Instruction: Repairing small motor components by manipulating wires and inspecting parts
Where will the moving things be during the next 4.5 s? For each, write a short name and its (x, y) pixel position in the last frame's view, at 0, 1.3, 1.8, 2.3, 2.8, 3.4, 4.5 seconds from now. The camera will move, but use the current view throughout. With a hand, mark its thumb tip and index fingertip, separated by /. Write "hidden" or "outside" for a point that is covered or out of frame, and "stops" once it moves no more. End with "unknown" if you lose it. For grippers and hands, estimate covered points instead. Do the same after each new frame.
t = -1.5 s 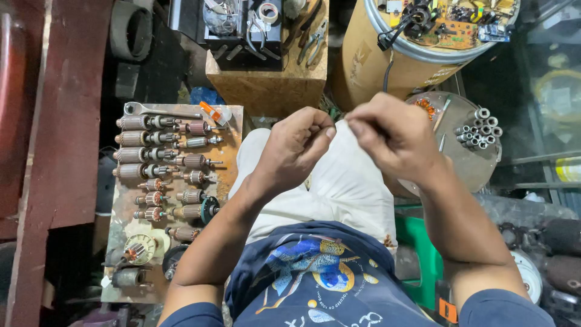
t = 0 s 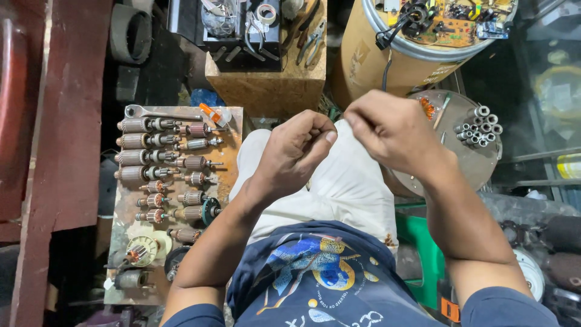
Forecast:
thin copper wire: (340, 123) (329, 116) (330, 123) (330, 128) (332, 133) (330, 143) (331, 126)
left hand: (331, 135)/(333, 139) (308, 129)/(307, 130) (317, 130)/(319, 134) (323, 135)/(325, 139) (324, 132)/(327, 135) (324, 134)/(328, 138) (318, 133)/(321, 134)
right hand: (351, 118)/(350, 121) (382, 120)/(373, 106) (345, 120)/(344, 119) (338, 128)/(336, 125) (346, 142)/(341, 142) (343, 155)/(340, 155) (346, 123)/(348, 127)

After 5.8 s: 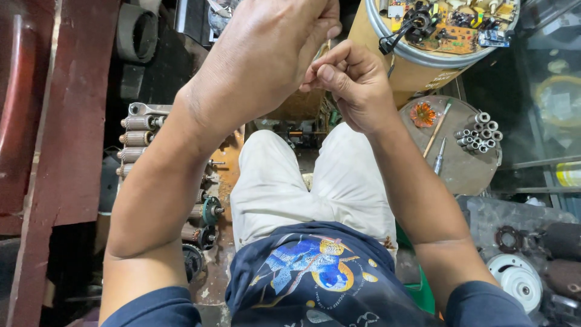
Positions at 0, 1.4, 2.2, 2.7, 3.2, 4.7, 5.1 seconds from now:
thin copper wire: (328, 49) (255, 91) (240, 93) (240, 95) (243, 95) (348, 96) (353, 98)
left hand: (333, 25)/(335, 17) (174, 63)/(171, 69) (134, 69)/(133, 74) (135, 67)/(133, 73) (141, 69)/(141, 76) (321, 126)/(329, 124) (318, 122)/(323, 124)
right hand: (324, 71)/(323, 67) (335, 115)/(331, 110) (342, 118)/(338, 115) (337, 125)/(336, 121) (345, 120)/(345, 117) (392, 56)/(404, 52) (414, 55)/(420, 51)

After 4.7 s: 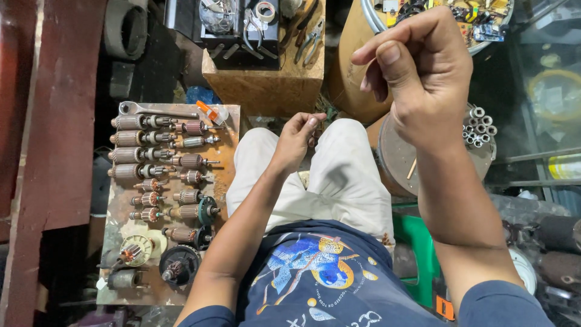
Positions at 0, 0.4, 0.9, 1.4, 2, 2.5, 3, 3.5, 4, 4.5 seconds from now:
thin copper wire: (341, 89) (347, 92) (362, 91) (373, 91) (301, 119) (307, 121) (307, 129) (309, 129) (316, 130) (319, 129)
left hand: (314, 120)/(322, 118) (311, 117)/(316, 118) (303, 147)/(305, 148) (309, 159)/(307, 164) (281, 130)/(281, 136) (297, 129)/(294, 131) (303, 134)/(300, 136) (296, 133)/(302, 134) (312, 142)/(311, 124) (311, 131)/(313, 127)
right hand: (387, 47)/(399, 42) (411, 46)/(417, 41) (467, 9)/(465, 3) outside (386, 84)/(386, 81) (358, 109)/(365, 103) (311, 136)/(310, 115) (322, 129)/(318, 132) (325, 130)/(324, 135) (329, 130)/(328, 135)

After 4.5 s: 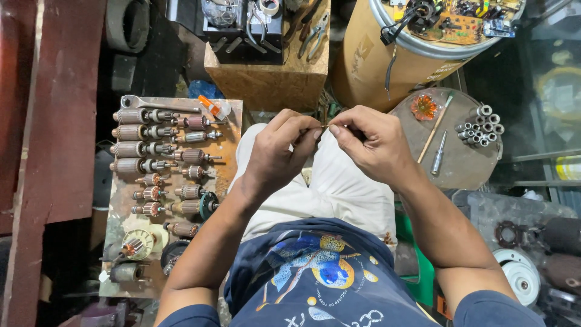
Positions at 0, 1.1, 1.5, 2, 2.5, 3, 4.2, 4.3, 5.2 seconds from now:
left hand: (316, 128)/(319, 124) (316, 128)/(319, 128) (317, 120)/(319, 122) (323, 132)/(326, 134) (321, 128)/(324, 131) (311, 131)/(322, 130) (326, 133)/(330, 130) (328, 135)/(327, 120) (311, 130)/(301, 108)
right hand: (335, 127)/(334, 132) (337, 125)/(334, 131) (330, 132)/(325, 135) (339, 122)/(331, 123) (334, 146)/(328, 147) (346, 128)/(338, 134) (345, 123)/(338, 128) (347, 124)/(340, 130) (345, 121)/(336, 123)

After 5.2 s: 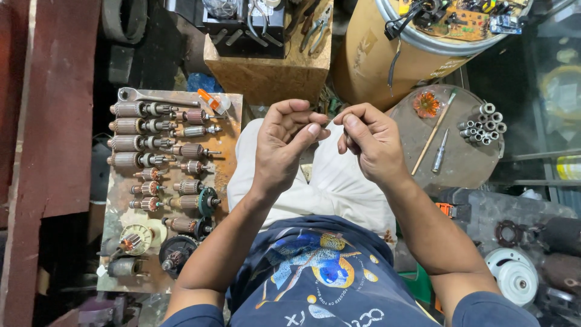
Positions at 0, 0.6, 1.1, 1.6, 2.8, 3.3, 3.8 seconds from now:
thin copper wire: (330, 121) (324, 124) (323, 110) (310, 108) (328, 124) (325, 133) (319, 109)
left hand: (314, 127)/(304, 104) (322, 130)/(308, 99) (319, 112)/(321, 110) (296, 107)/(297, 111) (322, 126)/(324, 126) (320, 123)/(322, 124) (282, 109)/(287, 111)
right hand: (349, 118)/(339, 119) (341, 119)/(332, 121) (332, 109)/(328, 116) (330, 108)/(327, 114) (339, 117)/(330, 119) (332, 137)/(330, 142) (362, 111)/(355, 117)

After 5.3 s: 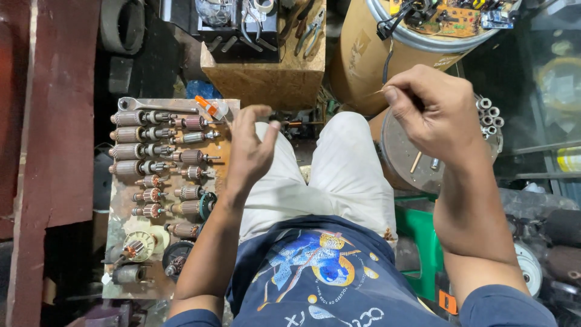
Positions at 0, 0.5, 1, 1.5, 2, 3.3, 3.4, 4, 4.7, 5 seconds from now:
thin copper wire: (374, 93) (336, 116) (350, 96) (334, 109) (335, 109) (338, 106) (338, 106) (335, 106) (340, 103) (327, 110)
left hand: (274, 124)/(270, 113) (338, 130)/(339, 128) (307, 120)/(310, 119) (315, 122)/(317, 120) (314, 119)/(317, 118) stops
right hand: (390, 93)/(389, 94) (346, 117)/(347, 125) (407, 73)/(396, 76) (348, 115)/(352, 93) (353, 109)/(357, 102) (354, 110)/(359, 95) (355, 107)/(358, 92) (353, 103)/(352, 90) (341, 111)/(350, 79) (341, 112)/(339, 101)

